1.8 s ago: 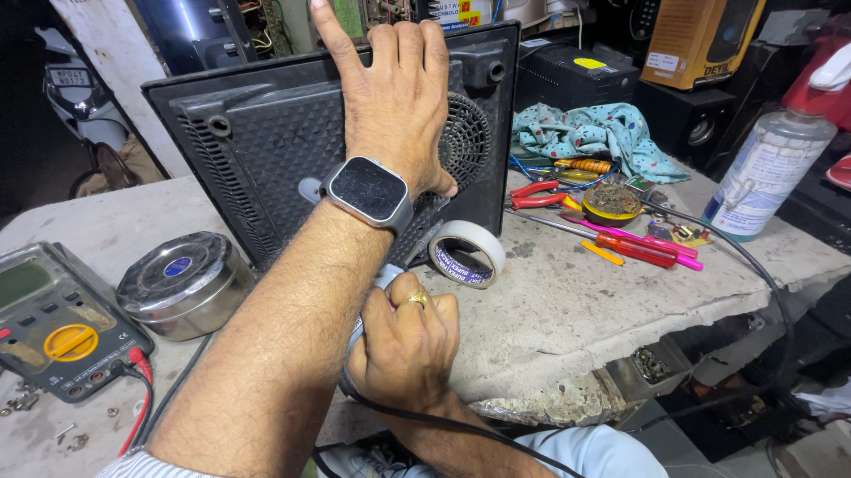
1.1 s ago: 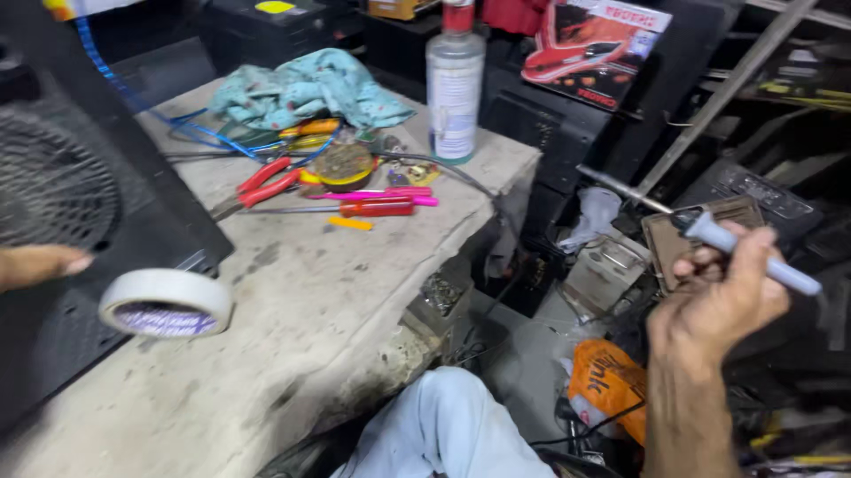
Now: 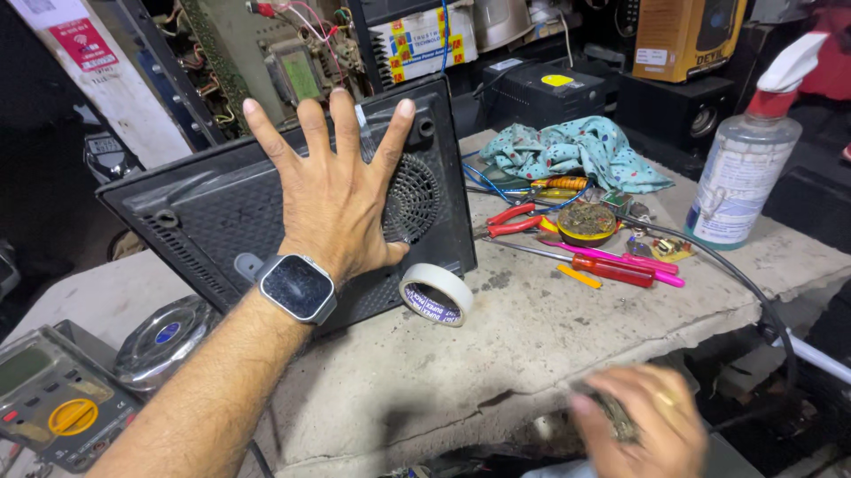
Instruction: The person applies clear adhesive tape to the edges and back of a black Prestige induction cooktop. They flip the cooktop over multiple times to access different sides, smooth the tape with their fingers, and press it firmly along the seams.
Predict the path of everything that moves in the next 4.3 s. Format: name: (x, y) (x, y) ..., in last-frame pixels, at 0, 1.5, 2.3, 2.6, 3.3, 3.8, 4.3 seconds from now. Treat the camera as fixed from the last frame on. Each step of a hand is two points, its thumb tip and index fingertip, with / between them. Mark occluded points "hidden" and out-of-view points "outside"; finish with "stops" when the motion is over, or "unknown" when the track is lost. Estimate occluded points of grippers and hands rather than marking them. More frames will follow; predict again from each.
black Prestige induction cooktop: (306, 212) (310, 216) (312, 340) (370, 416) (373, 431) (379, 437) (423, 377)
left hand: (399, 253)/(404, 103) (381, 264)/(395, 90) (398, 305)/(394, 204) (468, 464)/(451, 407) outside/(476, 436) outside/(464, 452) outside
right hand: (586, 389)/(607, 366) (485, 225)/(441, 233) (507, 317)/(556, 203) (554, 431)/(574, 381) outside/(495, 432) outside/(533, 387) (651, 424)/(596, 389)

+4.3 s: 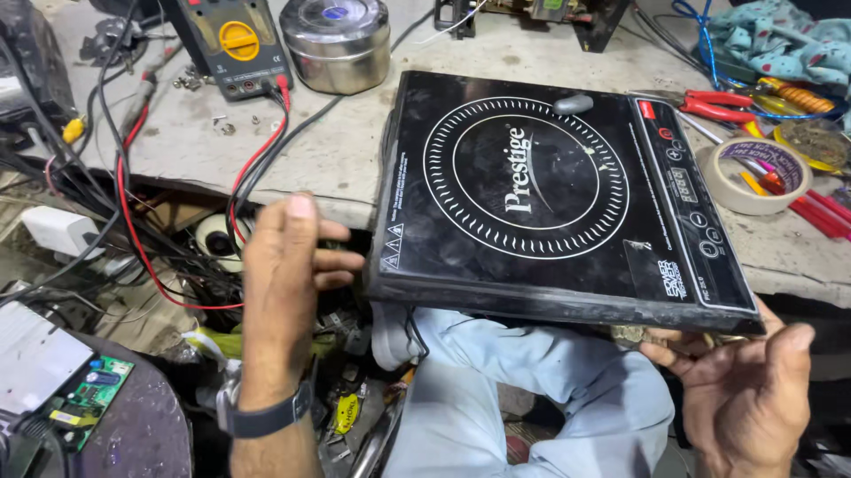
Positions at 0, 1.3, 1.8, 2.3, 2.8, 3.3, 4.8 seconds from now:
black Prestige induction cooktop: (552, 197) (492, 175) (503, 179) (506, 178) (531, 174) (529, 169) (530, 162)
left hand: (303, 198)/(309, 191) (391, 254)/(367, 230) (382, 255)/(383, 234) (373, 251)/(382, 232) (416, 245)/(409, 229) (439, 244)/(431, 222) (465, 302)/(461, 252)
right hand: (791, 331)/(725, 287) (775, 196)/(789, 173) (648, 281)/(689, 217) (659, 279)/(709, 215) (587, 322)/(641, 236) (575, 283)/(610, 230) (529, 289)/(542, 248)

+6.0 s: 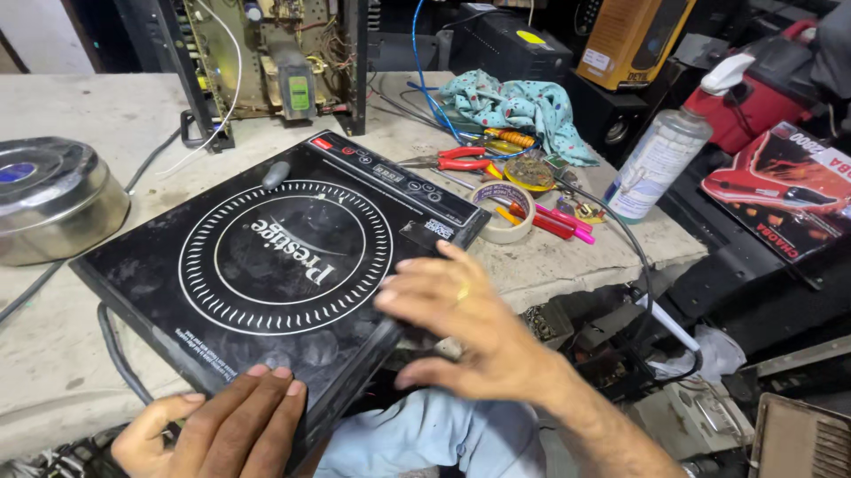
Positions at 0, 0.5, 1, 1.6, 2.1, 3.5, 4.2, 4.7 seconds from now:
roll of clear adhesive tape: (501, 211) (561, 213) (537, 329) (502, 386) (499, 406) (499, 396) (490, 406) (492, 399)
left hand: (271, 406)/(284, 381) (267, 406)/(278, 373) (310, 413)/(298, 375) (462, 443)/(447, 378) (499, 456)/(484, 410) (452, 406)/(441, 372) (453, 417)/(458, 404) (449, 409)/(448, 397)
right hand: (415, 366)/(402, 301) (572, 254)/(576, 237) (543, 383)/(547, 353) (512, 431)/(516, 400) (504, 445)/(509, 406) (515, 447)/(520, 414) (505, 442)/(508, 412) (507, 433)/(513, 401)

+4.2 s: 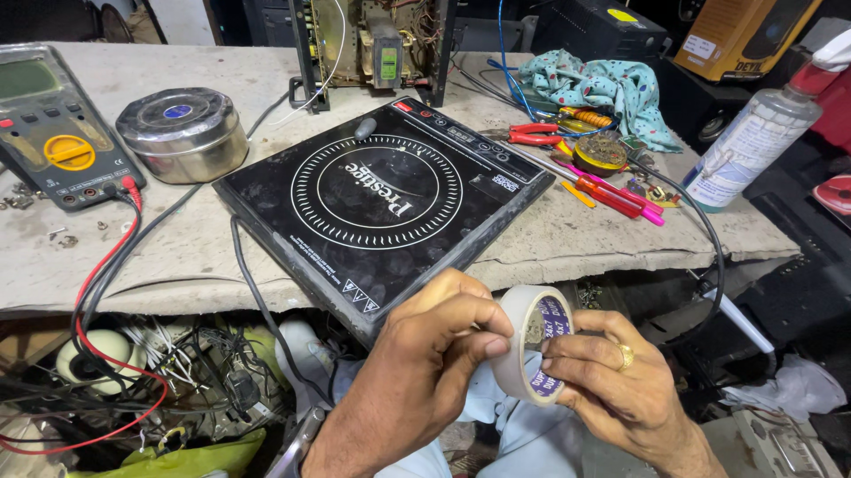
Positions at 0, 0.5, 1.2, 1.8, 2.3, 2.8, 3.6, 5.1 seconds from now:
roll of clear adhesive tape: (535, 344) (537, 335) (531, 356) (514, 358) (507, 332) (525, 344) (497, 349) (468, 361)
left hand: (499, 341)/(505, 329) (496, 329)/(496, 317) (492, 342)/(479, 315) (465, 347)/(460, 339) (392, 168)/(366, 172) (278, 94)/(265, 94) (297, 165)/(287, 164) (400, 405)/(366, 251)
right hand: (544, 390)/(551, 361) (547, 381)/(557, 350) (545, 424)/(556, 386) (536, 422)/(546, 383) (574, 354)/(540, 336) (569, 328)/(543, 326) (519, 329)/(500, 329) (496, 327)/(462, 342)

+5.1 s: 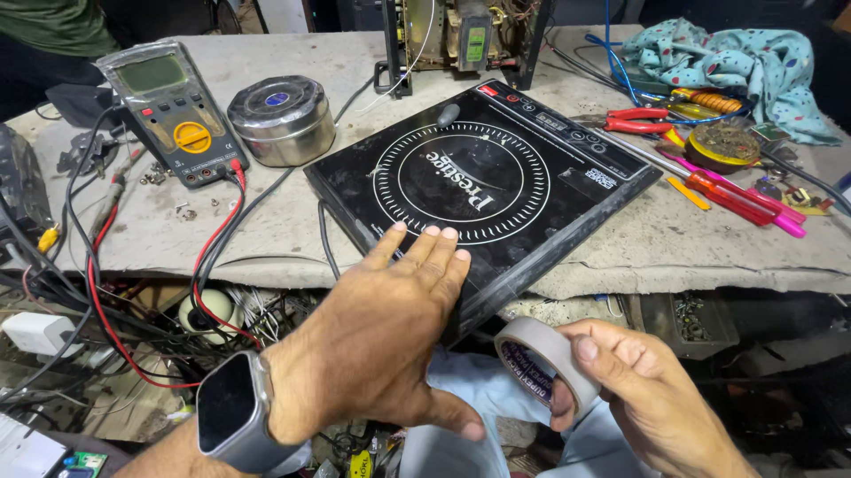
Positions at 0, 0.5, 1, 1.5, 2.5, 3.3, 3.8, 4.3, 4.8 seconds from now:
black Prestige induction cooktop: (476, 193) (479, 194) (479, 193) (481, 195) (538, 114) (393, 40) (359, 24) (357, 27) (347, 42)
roll of clear adhesive tape: (545, 370) (545, 371) (555, 388) (562, 397) (525, 260) (385, 88) (359, 80) (367, 73) (416, 193)
left hand: (470, 407)/(445, 245) (464, 315)/(463, 252) (448, 318)/(463, 254) (440, 319)/(463, 257) (505, 183)/(445, 75) outside outside outside outside
right hand: (581, 339)/(539, 348) (555, 328)/(561, 377) (564, 345)/(558, 390) (582, 370)/(564, 410) (540, 216)/(518, 254) (413, 62)/(412, 123) (352, 51)/(373, 104) (390, 80)/(379, 128) (401, 158)/(411, 206)

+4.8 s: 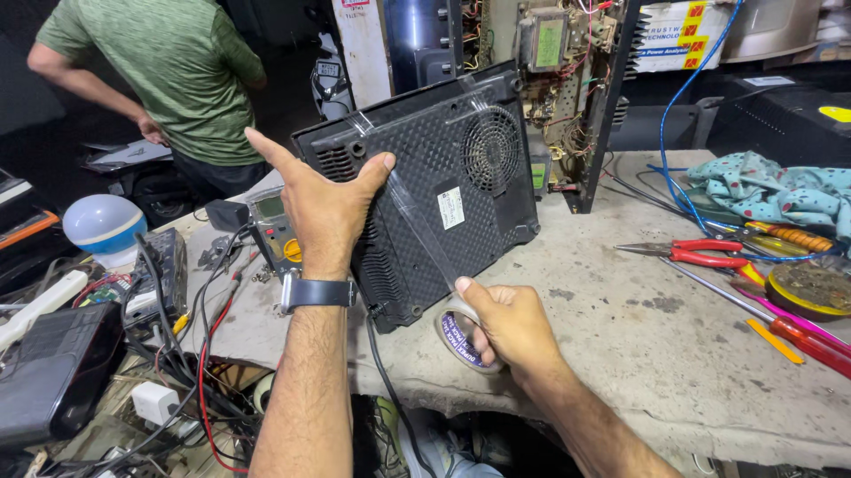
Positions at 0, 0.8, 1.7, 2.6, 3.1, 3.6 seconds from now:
roll of clear adhesive tape: (472, 335) (447, 329) (459, 326) stops
left hand: (392, 162)/(239, 135) (422, 224)/(286, 157) (433, 247)/(301, 190) (444, 261)/(311, 194) (471, 302)/(319, 213) (477, 304)/(325, 215)
right hand: (465, 283)/(471, 328) (442, 279)/(447, 313) (459, 291)/(464, 290) unknown

